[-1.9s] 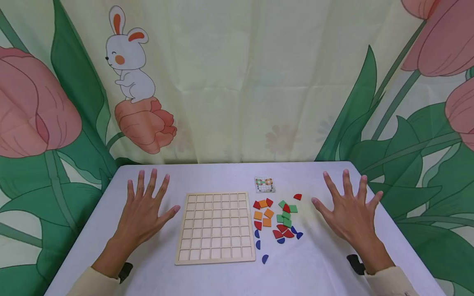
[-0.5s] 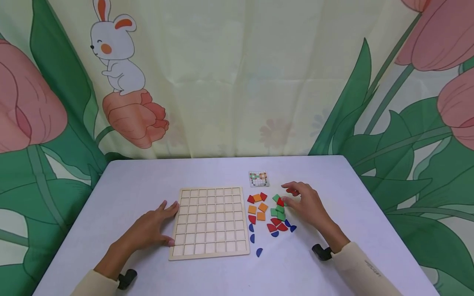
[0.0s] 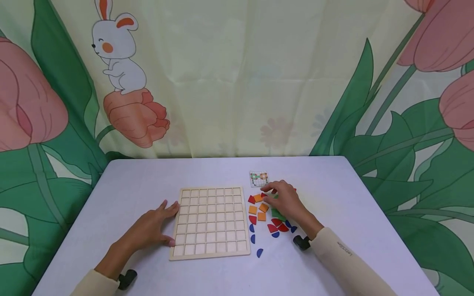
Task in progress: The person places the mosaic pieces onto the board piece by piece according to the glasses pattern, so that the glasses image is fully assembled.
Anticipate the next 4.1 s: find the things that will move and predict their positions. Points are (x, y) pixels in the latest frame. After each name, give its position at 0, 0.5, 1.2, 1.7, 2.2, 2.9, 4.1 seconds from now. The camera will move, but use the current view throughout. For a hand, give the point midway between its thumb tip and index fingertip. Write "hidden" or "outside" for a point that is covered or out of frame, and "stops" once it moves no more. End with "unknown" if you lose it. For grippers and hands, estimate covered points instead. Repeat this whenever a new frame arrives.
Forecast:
orange square tile: (258, 197) (257, 198) (248, 200) (238, 205) stops
right hand: (264, 194) (257, 197) (249, 199) (239, 204) (238, 205) (250, 199) (245, 197)

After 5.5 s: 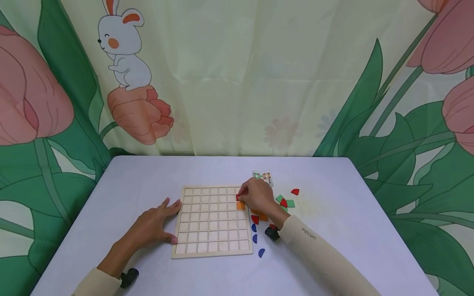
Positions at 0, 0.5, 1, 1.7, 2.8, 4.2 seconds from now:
orange square tile: (265, 209) (265, 209) (265, 209) (266, 208) (268, 209) (232, 197)
right hand: (240, 198) (250, 193) (266, 194) (267, 208) (270, 208) (235, 197)

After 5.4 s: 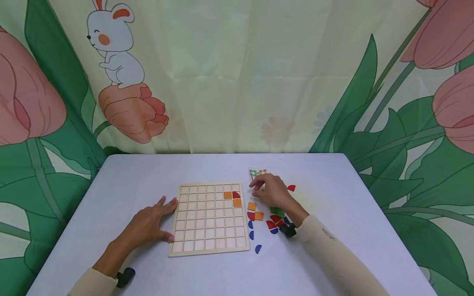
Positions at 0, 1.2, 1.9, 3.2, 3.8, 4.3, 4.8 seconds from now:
red quarter-circle tile: hidden (260, 197) (238, 192) (219, 197) stops
right hand: (253, 191) (264, 195) (241, 191) (222, 197) (230, 199) (250, 200) (263, 204)

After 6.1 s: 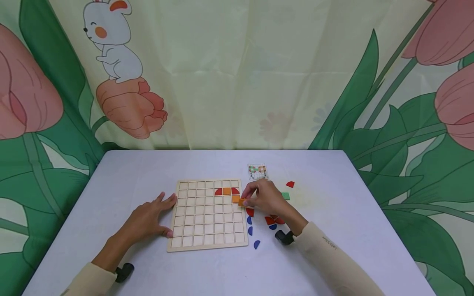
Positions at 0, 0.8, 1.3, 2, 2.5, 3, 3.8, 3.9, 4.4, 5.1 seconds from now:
orange square tile: (243, 202) (219, 197) stops
red quarter-circle tile: (250, 211) (250, 211) (250, 211) (250, 211) (250, 211) (249, 210) (248, 214) (248, 214) (234, 207) (218, 206)
right hand: (244, 202) (221, 197) (220, 199) (235, 198) (249, 203) (251, 213) (250, 215) (250, 214) (237, 206) (221, 205)

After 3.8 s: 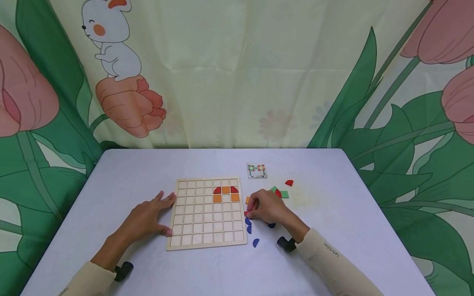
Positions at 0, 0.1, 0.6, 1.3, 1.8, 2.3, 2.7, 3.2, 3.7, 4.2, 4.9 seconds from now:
red quarter-circle tile: (248, 214) (247, 214) (234, 206) (217, 205) stops
orange square tile: (248, 200) (248, 200) (248, 200) (248, 200) (248, 200) (248, 200) (248, 200) (248, 200) (249, 200) (248, 201) (231, 203)
right hand: (249, 215) (250, 214) (236, 206) (220, 205) (221, 205) (222, 204) (227, 202) (245, 196) (250, 201) (250, 201) (233, 204)

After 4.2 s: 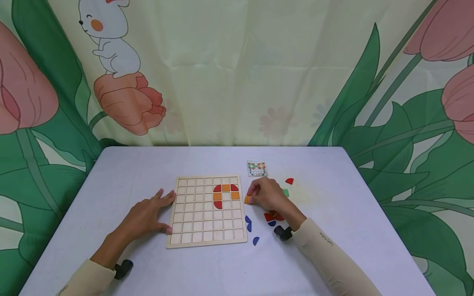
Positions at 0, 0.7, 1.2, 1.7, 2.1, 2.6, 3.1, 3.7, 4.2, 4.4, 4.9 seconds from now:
orange square tile: (248, 200) (231, 202) (227, 204) stops
red quarter-circle tile: (278, 192) (278, 192) (278, 192) (278, 192) (278, 192) (278, 191) (278, 190) (278, 189) (267, 191) (256, 195) (238, 202)
right hand: (250, 199) (233, 202) (228, 203) (228, 202) (236, 199) (256, 196) (277, 191) (279, 191) (269, 190) (259, 194) (240, 201)

